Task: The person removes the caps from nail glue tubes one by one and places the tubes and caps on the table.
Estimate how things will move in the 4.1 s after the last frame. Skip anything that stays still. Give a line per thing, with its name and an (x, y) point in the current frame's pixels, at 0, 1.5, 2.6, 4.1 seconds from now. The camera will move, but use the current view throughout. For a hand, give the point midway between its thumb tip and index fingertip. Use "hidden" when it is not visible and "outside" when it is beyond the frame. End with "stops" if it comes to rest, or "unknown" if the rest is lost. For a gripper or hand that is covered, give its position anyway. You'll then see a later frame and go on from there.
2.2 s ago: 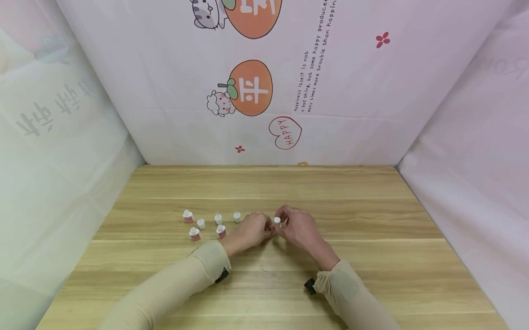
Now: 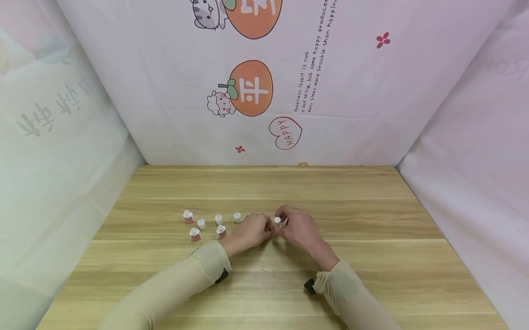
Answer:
white glue tube cap: (278, 220) (284, 212) (294, 211) (288, 214)
left hand: (277, 233) (278, 233) (274, 233) (265, 236)
right hand: (280, 223) (285, 213) (291, 210) (293, 214)

